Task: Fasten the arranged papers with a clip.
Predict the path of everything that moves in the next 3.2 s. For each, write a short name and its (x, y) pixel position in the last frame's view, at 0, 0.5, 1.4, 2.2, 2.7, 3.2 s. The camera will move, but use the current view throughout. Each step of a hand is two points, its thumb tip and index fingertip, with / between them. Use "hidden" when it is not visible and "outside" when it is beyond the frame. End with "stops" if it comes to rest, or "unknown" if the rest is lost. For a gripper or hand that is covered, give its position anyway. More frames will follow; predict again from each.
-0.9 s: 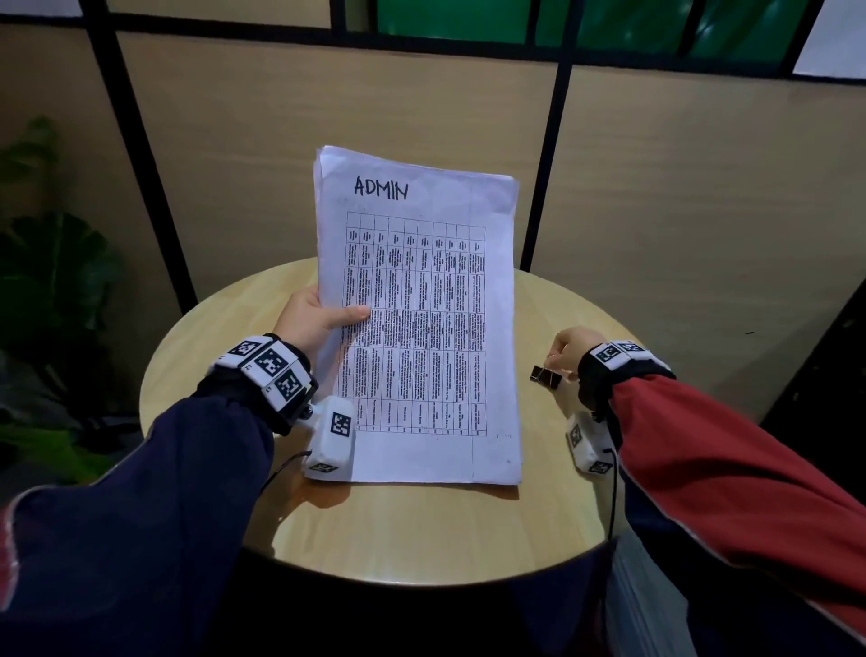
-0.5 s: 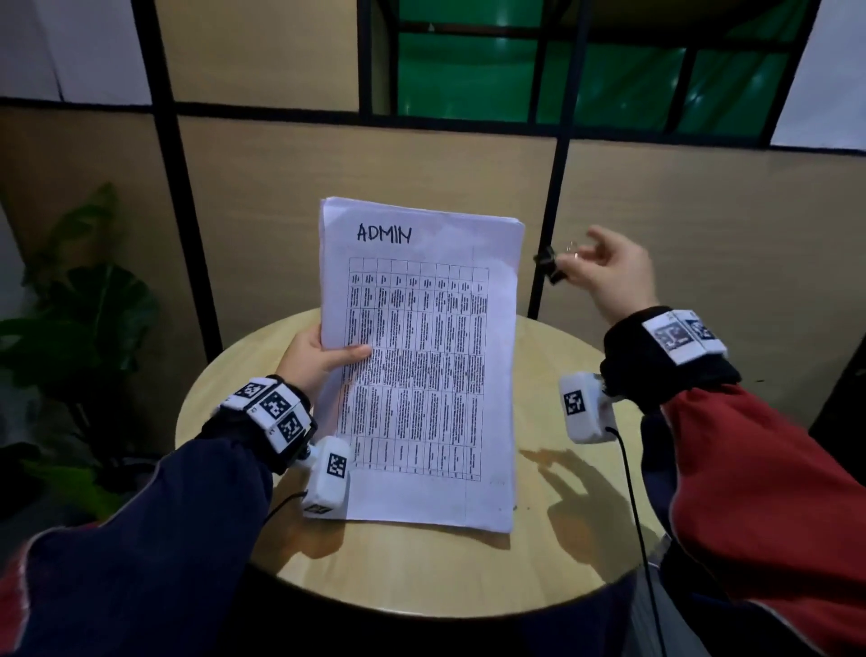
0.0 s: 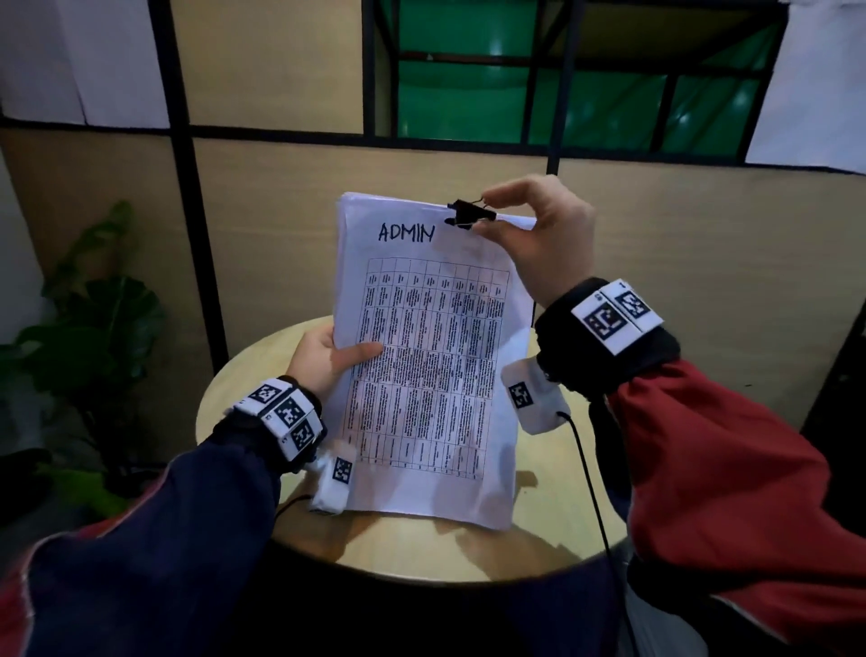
stack of printed papers marked ADMIN: (429, 360) (433, 347) (452, 344) (434, 335) (439, 344) (434, 408)
black binder clip: (468, 214) (477, 216) (470, 204) (458, 196) (445, 245) (435, 339)
left hand: (383, 348)/(382, 329) (375, 322)/(368, 332) (405, 324)/(392, 326) (398, 318)/(382, 318) (404, 324)/(395, 314) (382, 389)/(380, 390)
right hand: (476, 223)/(488, 199) (485, 215)/(493, 187) (445, 207)/(465, 173) (464, 243)/(536, 160) (479, 323)/(503, 310) (490, 407)/(485, 393)

